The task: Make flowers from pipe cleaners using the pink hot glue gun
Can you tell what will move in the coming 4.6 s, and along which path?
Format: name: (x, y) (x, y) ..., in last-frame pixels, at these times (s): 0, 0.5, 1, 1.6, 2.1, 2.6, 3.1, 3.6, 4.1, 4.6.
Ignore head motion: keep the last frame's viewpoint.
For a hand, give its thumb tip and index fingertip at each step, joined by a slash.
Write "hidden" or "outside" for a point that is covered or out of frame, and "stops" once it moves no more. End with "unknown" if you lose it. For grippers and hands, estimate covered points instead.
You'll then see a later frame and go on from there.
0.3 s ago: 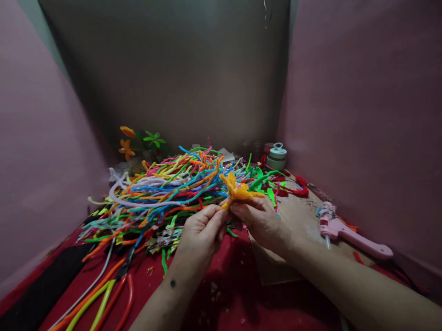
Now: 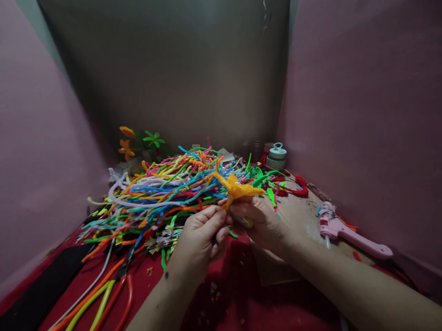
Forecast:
orange pipe cleaner flower: (235, 190) (235, 190) (234, 190) (245, 179) (248, 177) (245, 178) (239, 182) (234, 192) stops
left hand: (228, 209)/(229, 221) (229, 210)/(231, 224) (230, 210)/(232, 226) (213, 207)/(211, 196) (222, 202)/(223, 202) (222, 191)/(219, 183) (220, 198)/(225, 197) (224, 217)/(226, 212) (223, 216)/(225, 220) (226, 210)/(227, 223)
right hand: (233, 209)/(227, 211) (232, 209)/(232, 216) (230, 208)/(231, 215) (253, 192)/(242, 191) (254, 192)/(241, 192) (251, 194)/(240, 191) (238, 196)/(236, 196) (230, 206)/(227, 203) (229, 208)/(226, 206) (230, 209)/(218, 207)

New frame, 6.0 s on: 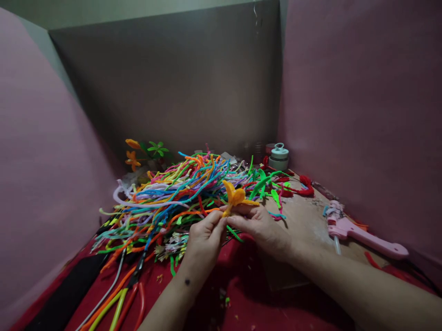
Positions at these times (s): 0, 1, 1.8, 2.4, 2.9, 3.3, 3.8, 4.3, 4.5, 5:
left hand: (228, 219)/(230, 225) (235, 221)/(232, 215) (229, 215)/(225, 230) (229, 220)/(231, 229) (237, 228)/(234, 217) (231, 218)/(232, 228) (227, 218)/(231, 227) (231, 227)/(232, 226) (227, 224)/(231, 225) (232, 217)/(234, 223)
right hand: (228, 222)/(220, 212) (233, 212)/(231, 209) (232, 214)/(223, 213) (233, 218)/(228, 215) (234, 214)/(228, 212) (232, 214)/(221, 211) stops

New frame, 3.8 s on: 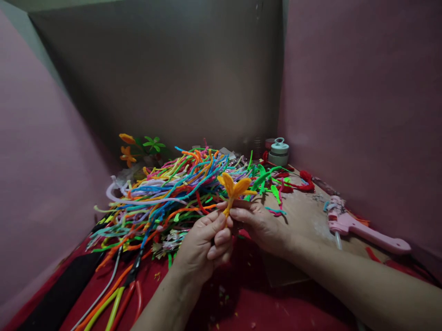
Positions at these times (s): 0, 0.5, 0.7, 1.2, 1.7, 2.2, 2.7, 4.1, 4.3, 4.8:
left hand: (226, 214)/(230, 224) (230, 223)/(231, 222) (226, 221)/(230, 222) (231, 214)/(233, 220) (227, 216)/(232, 227) (227, 223)/(228, 218) (231, 215)/(231, 224) (229, 213)/(231, 223) (227, 215)/(230, 226) (232, 221)/(232, 228)

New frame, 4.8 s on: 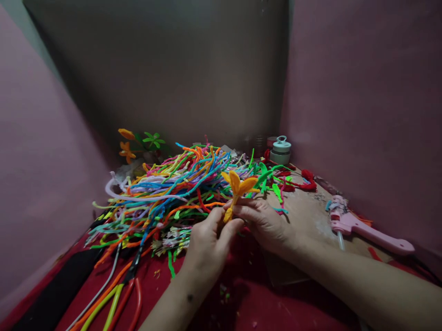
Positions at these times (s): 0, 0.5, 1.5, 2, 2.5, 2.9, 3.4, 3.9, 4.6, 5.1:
left hand: (234, 219)/(234, 226) (231, 213)/(234, 223) (231, 216)/(236, 216) (231, 215)/(233, 225) (238, 218)/(237, 224) (230, 218)/(232, 227) (229, 214)/(231, 226) (235, 216)/(237, 223) stops

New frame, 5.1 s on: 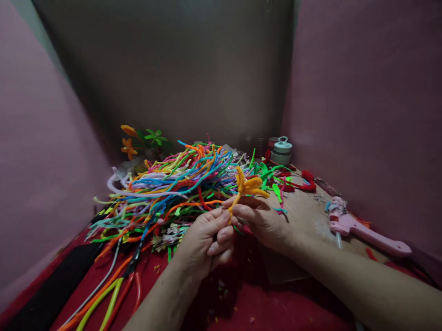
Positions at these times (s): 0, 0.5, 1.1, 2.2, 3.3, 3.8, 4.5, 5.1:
left hand: (230, 211)/(234, 220) (231, 220)/(233, 225) (236, 210)/(233, 227) (225, 218)/(230, 221) (230, 211)/(235, 221) (231, 219)/(232, 219) (231, 209)/(228, 221) (233, 212)/(235, 222)

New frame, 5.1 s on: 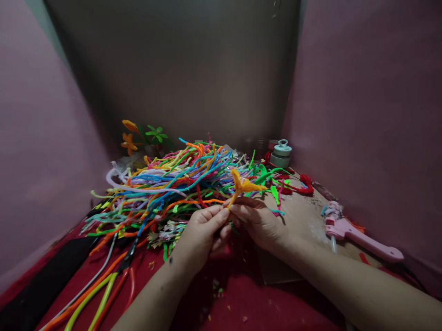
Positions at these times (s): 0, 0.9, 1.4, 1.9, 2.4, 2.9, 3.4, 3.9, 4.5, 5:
orange pipe cleaner flower: (241, 187) (237, 183) (236, 183) (239, 185) (239, 193) (237, 198) (229, 201) (231, 202) (233, 201) (231, 206)
left hand: (231, 211)/(233, 222) (230, 210)/(227, 224) (228, 212)/(231, 222) (236, 214)/(236, 221) (235, 215)/(238, 227) (206, 208)/(217, 211) (250, 221)/(243, 225) (253, 221)/(252, 227) (227, 211)/(225, 218) (203, 192)/(214, 204)
right hand: (232, 209)/(230, 208) (232, 208)/(223, 205) (231, 208)/(223, 203) (233, 211)/(229, 206) (233, 214)/(225, 224) (239, 205)/(240, 216) (239, 211)/(237, 217) (237, 215)/(235, 218) (235, 214)/(234, 220) (234, 217)/(232, 222)

